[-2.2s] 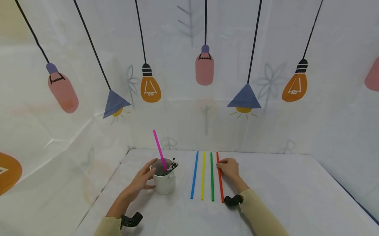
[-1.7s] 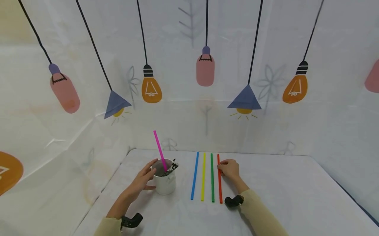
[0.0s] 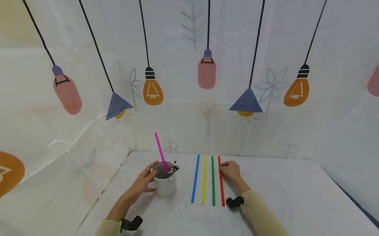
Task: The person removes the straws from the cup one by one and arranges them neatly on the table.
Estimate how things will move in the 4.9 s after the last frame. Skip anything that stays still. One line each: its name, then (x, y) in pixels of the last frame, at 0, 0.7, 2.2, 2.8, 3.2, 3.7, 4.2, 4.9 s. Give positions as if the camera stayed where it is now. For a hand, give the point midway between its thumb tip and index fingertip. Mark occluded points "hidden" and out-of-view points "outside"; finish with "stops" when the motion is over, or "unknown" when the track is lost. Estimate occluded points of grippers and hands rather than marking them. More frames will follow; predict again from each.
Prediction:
pink straw: (162, 154) (162, 154) (160, 155) (170, 145) (189, 126) (216, 133) (229, 150) (233, 171)
right hand: (222, 169) (220, 162) (157, 153) (168, 140) (190, 119) (219, 119) (230, 134) (233, 156)

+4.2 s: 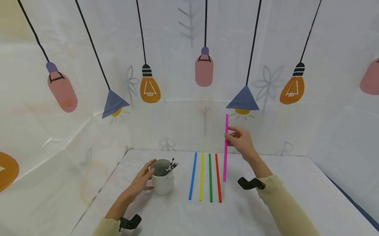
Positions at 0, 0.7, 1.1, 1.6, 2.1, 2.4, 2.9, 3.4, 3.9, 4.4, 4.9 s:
pink straw: (226, 148) (230, 168) (229, 173) (228, 176) stops
right hand: (227, 132) (230, 154) (230, 160) (228, 165) (226, 167) (226, 167) (226, 168) (227, 168) (227, 168) (218, 163) (180, 169)

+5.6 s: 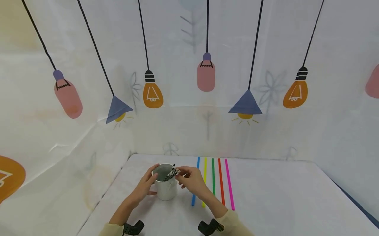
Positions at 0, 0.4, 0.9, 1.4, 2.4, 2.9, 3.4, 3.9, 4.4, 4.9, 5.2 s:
thin black patterned straw: hidden (168, 177) (176, 166) (210, 145) (234, 164) (234, 169) (234, 173) stops
right hand: (174, 177) (171, 179) (186, 163) (222, 132) (237, 155) (237, 162) (236, 167) stops

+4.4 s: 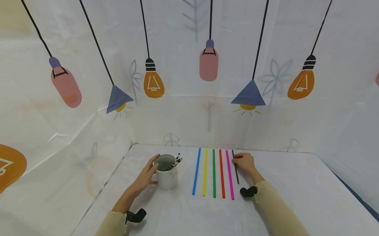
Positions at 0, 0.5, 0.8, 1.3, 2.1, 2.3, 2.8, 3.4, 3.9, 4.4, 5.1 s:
thin black patterned straw: hidden hidden hidden hidden hidden hidden (171, 169) (177, 166) (207, 157) (233, 161) (241, 162)
right hand: (235, 160) (235, 161) (234, 160) (234, 157) (182, 165) (179, 168) (173, 168) (182, 162) (211, 142) (233, 137) (241, 150)

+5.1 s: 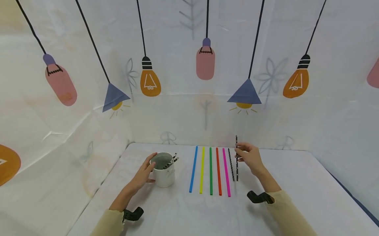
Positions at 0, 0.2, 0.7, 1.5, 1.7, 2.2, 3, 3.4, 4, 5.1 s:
right hand: (237, 149) (237, 151) (238, 154) (236, 158) (236, 158) (236, 159) (236, 159) (237, 158) (216, 150) (170, 165)

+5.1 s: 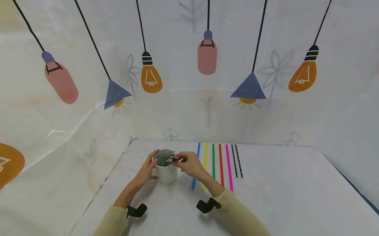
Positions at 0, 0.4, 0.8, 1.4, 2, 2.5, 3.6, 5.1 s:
thin black patterned straw: (169, 161) (170, 161) (177, 155) (218, 144) (236, 151) (242, 153) (245, 161) (243, 162)
right hand: (172, 163) (172, 162) (182, 149) (220, 127) (236, 141) (242, 144) (245, 155) (244, 156)

